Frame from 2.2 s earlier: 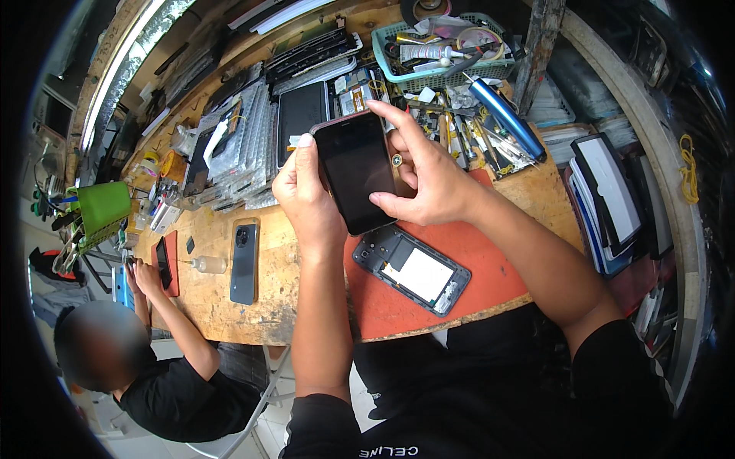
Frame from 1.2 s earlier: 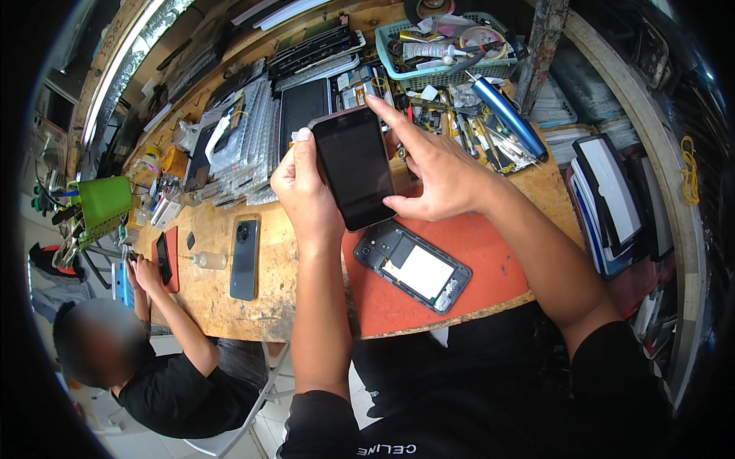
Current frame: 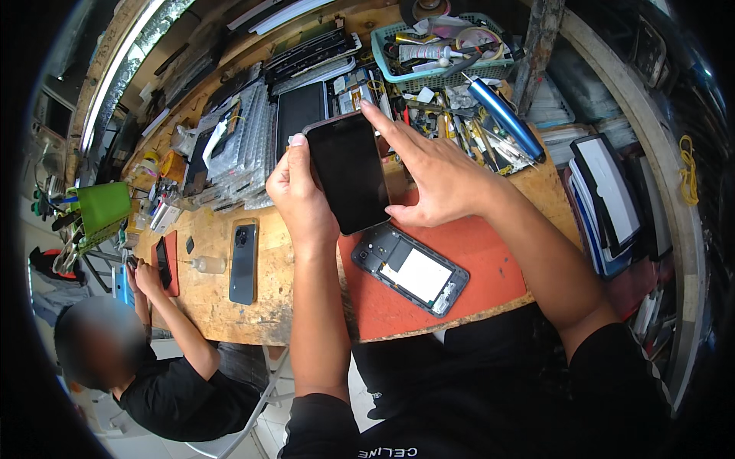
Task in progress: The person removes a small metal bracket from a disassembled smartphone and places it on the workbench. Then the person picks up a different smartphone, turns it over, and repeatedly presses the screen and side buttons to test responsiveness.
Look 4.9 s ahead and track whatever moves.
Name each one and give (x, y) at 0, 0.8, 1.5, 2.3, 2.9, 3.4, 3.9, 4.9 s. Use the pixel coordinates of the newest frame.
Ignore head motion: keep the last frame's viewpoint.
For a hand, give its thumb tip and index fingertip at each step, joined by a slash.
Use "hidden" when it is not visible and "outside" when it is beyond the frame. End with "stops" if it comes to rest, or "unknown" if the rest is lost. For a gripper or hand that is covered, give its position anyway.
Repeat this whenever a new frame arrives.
small metal precision screwdriver: hidden hidden (405, 147) (408, 149) (405, 153) (408, 152) (394, 167) (401, 161)
right hand: (397, 207)/(370, 104) (392, 208)/(370, 100) (394, 174)/(372, 106) (394, 169)/(373, 106) (389, 172)/(377, 107) (394, 162)/(376, 108) (392, 193)/(372, 102) (394, 183)/(372, 103)

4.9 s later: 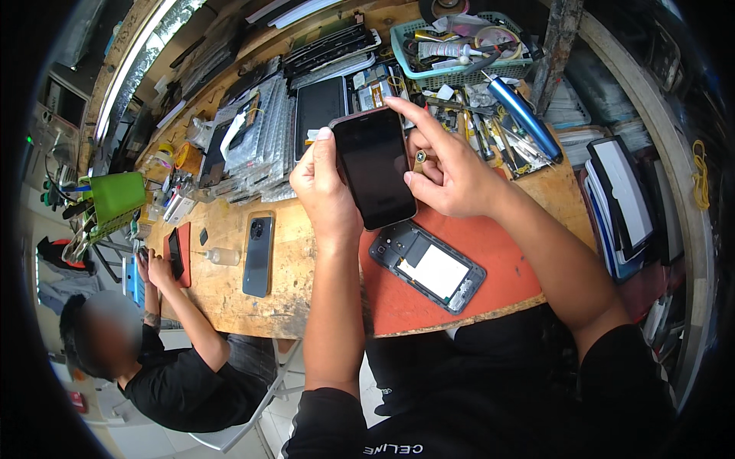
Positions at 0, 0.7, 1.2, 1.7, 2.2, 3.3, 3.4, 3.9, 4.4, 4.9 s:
right hand: (413, 179)/(393, 99) (412, 171)/(392, 100) (407, 161)/(396, 101) (414, 158)/(395, 99) (416, 168)/(394, 101) (417, 156)/(394, 101) (416, 156)/(393, 101) (409, 161)/(395, 101) stops

